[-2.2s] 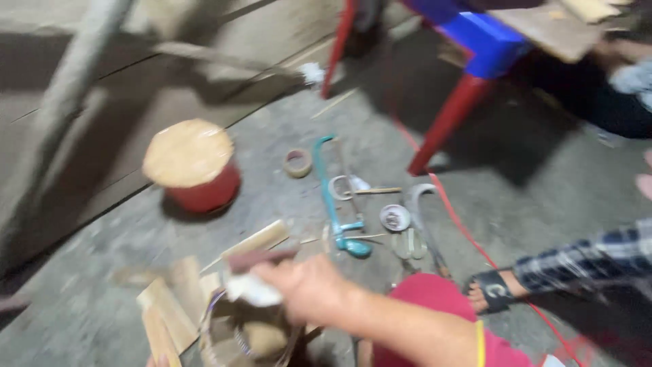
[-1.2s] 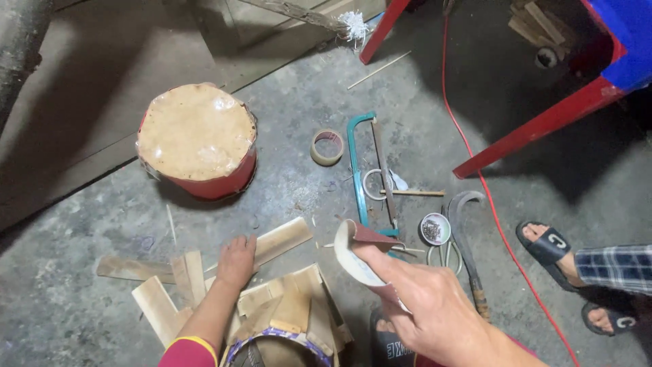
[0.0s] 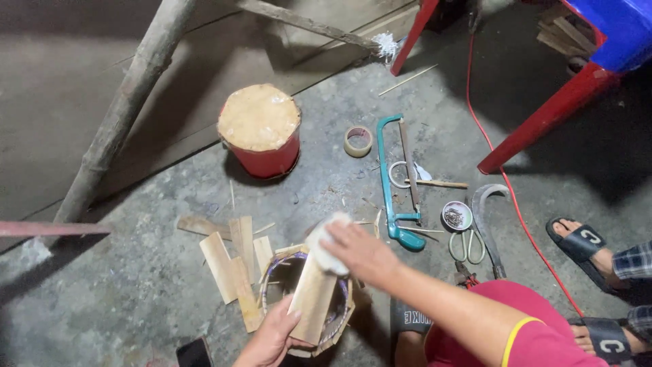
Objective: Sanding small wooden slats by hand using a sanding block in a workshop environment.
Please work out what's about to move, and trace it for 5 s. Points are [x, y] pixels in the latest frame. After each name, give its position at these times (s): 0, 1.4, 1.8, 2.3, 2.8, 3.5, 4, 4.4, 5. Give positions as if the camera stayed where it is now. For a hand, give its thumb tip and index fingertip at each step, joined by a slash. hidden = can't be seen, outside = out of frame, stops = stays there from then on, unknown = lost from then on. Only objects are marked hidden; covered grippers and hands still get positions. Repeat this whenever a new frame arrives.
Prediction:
folded red-and-white sandpaper: [329, 243] [338, 237] [352, 228] [353, 230] [321, 269] [292, 323] [310, 338] [325, 289] [310, 315]
wide pale wooden slat: [314, 291] [296, 294] [296, 294] [295, 292] [292, 291] [299, 279] [297, 275] [302, 274] [309, 267]
left hand: [302, 313]/[313, 294] [300, 345]/[312, 303] [297, 343]/[310, 303] [290, 316]/[310, 300] [284, 309]/[318, 310] [277, 310]/[310, 306] [284, 309]/[305, 301] [289, 307]/[302, 290] [287, 303]/[305, 295]
right hand: [333, 265]/[320, 244] [352, 261]/[334, 238] [362, 240]/[344, 220] [367, 240]/[349, 219] [346, 276]/[313, 258] [313, 324]/[294, 308] [336, 324]/[311, 306] [340, 298]/[325, 268] [328, 304]/[313, 294]

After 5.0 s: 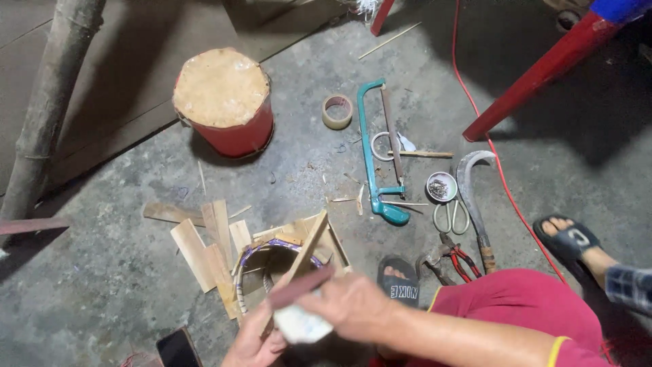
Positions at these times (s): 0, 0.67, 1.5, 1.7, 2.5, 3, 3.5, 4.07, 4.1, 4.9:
folded red-and-white sandpaper: [302, 309] [305, 267] [300, 283] [311, 228] [301, 293] [304, 293] [307, 298] [302, 290] [305, 269] [317, 242]
wide pale wooden slat: [296, 270] [305, 271] [308, 261] [304, 279] [308, 263] [306, 263] [309, 264] [309, 262] [305, 265] [312, 311]
left hand: [275, 295]/[295, 284] [287, 320]/[297, 292] [294, 323]/[303, 300] [294, 323]/[301, 296] [294, 326]/[303, 295] [294, 325]/[301, 294] [297, 329]/[302, 295] [289, 316]/[298, 288] [289, 318]/[298, 290] [301, 305]/[305, 298]
right hand: [320, 294]/[303, 286] [325, 269]/[304, 247] [309, 312]/[285, 291] [329, 255]/[302, 243] [319, 308]/[291, 296] [321, 314]/[293, 302] [321, 322]/[293, 311] [326, 303]/[297, 297] [328, 274]/[311, 262] [319, 267]/[312, 248]

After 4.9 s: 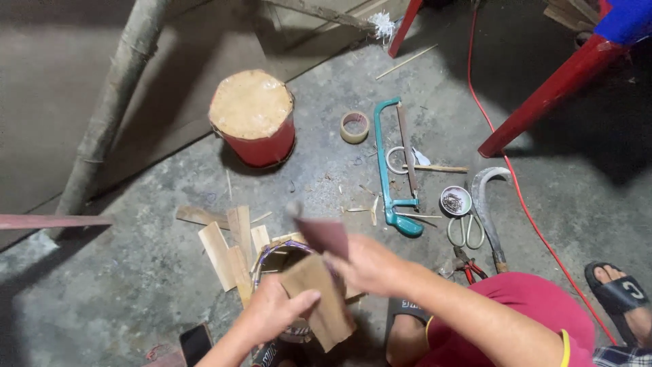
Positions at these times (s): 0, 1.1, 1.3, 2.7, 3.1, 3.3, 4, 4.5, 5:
folded red-and-white sandpaper: [323, 234] [326, 253] [315, 281] [317, 286] [330, 248] [310, 317] [326, 222] [331, 242] [339, 231]
wide pale wooden slat: [318, 302] [301, 287] [313, 275] [321, 297] [330, 287] [328, 275] [333, 281] [333, 284] [331, 287]
left hand: [307, 295]/[311, 290] [288, 319]/[296, 293] [296, 318]/[301, 294] [312, 321]/[317, 294] [322, 320]/[322, 293] [319, 317]/[321, 293] [324, 314]/[325, 291] [325, 315]/[323, 291] [321, 310]/[322, 287]
right hand: [324, 258]/[319, 240] [326, 276]/[303, 260] [325, 295]/[298, 288] [311, 248]/[308, 235] [326, 208]/[327, 212] [293, 258]/[293, 257] [322, 191]/[309, 174] [319, 209]/[317, 181] [316, 277]/[313, 238]

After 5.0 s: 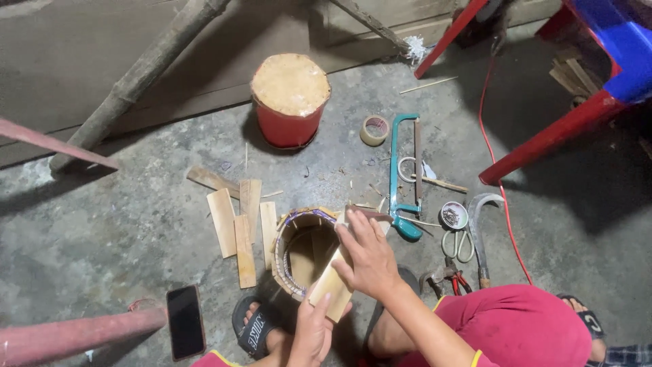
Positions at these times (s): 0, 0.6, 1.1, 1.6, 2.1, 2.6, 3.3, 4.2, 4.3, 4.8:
folded red-and-white sandpaper: [365, 222] [355, 218] [334, 264] [345, 255] [369, 230] [374, 222] [352, 271] [355, 258] [385, 222] [350, 263]
wide pale wooden slat: [339, 277] [338, 273] [337, 269] [333, 275] [335, 280] [335, 274] [331, 269] [330, 268] [330, 267] [328, 273]
left hand: [328, 297]/[329, 277] [322, 294]/[326, 277] [310, 299]/[321, 282] [305, 304]/[316, 287] [307, 302]/[322, 286] [306, 299]/[323, 286] [301, 298]/[316, 284] [303, 296]/[316, 282] [302, 296]/[314, 282] [297, 299]/[313, 288]
right hand: [334, 261]/[340, 224] [351, 249]/[343, 225] [332, 289]/[335, 286] [334, 280]/[330, 269] [344, 254]/[341, 248] [352, 247]/[352, 238] [338, 293]/[338, 283] [344, 281]/[341, 268] [373, 244]/[371, 222] [344, 288]/[340, 271]

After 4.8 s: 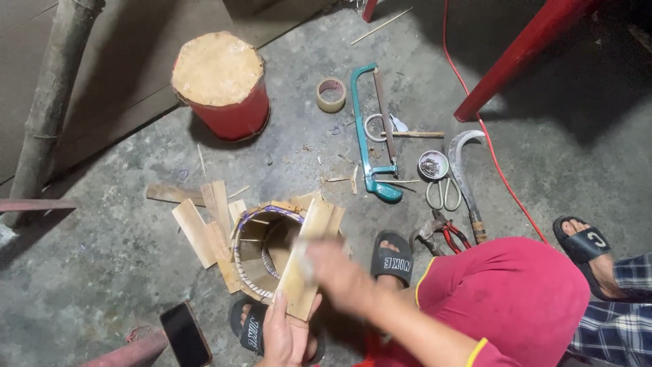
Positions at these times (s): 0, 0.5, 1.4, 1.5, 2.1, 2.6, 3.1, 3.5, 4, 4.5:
folded red-and-white sandpaper: [318, 253] [325, 219] [352, 195] [351, 195] [351, 199] [354, 187] [285, 267] [292, 273] [305, 252] [304, 265]
left hand: [281, 295]/[297, 279] [302, 301]/[298, 274] [304, 299]/[302, 281] [304, 304]/[307, 284] [293, 312]/[283, 278] [283, 303]/[268, 282] [284, 306]/[280, 278] [276, 302]/[287, 277] [278, 299]/[281, 274] [287, 298]/[286, 273]
right hand: [317, 279]/[307, 265] [321, 250]/[312, 237] [361, 198]/[353, 185] [363, 199]/[354, 188] [362, 205]/[358, 205] [358, 214]/[354, 204] [303, 304]/[283, 284] [295, 300]/[282, 290] [306, 291]/[289, 274] [298, 285]/[288, 269]

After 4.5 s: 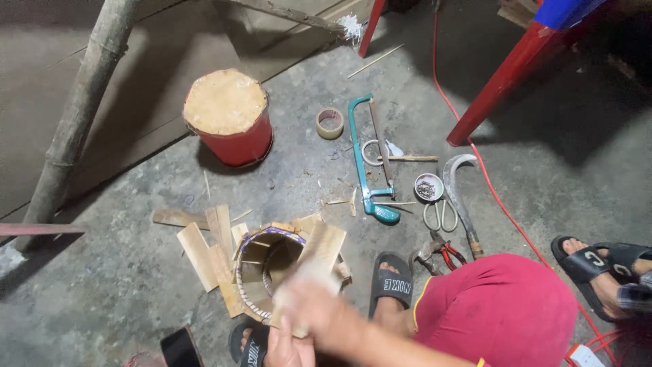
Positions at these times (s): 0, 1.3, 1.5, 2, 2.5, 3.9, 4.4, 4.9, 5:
folded red-and-white sandpaper: [306, 285] [347, 250] [348, 241] [346, 243] [349, 234] [346, 241] [325, 249] [340, 241] [310, 275]
wide pale wooden slat: [310, 275] [307, 276] [307, 277] [305, 280] [302, 278] [305, 288] [299, 294] [300, 292] [303, 285]
left hand: [288, 320]/[288, 294] [288, 314]/[285, 289] [288, 315]/[284, 290] [286, 318]/[284, 292] [281, 317]/[281, 291] [286, 328]/[279, 305] [277, 323]/[278, 301] [270, 322]/[273, 301] [268, 321]/[273, 299]
right hand: [299, 305]/[290, 289] [351, 268]/[336, 245] [352, 260]/[341, 246] [345, 265]/[329, 248] [341, 256]/[336, 239] [342, 261]/[335, 249] [322, 268]/[314, 248] [330, 256]/[328, 243] [312, 293]/[309, 281]

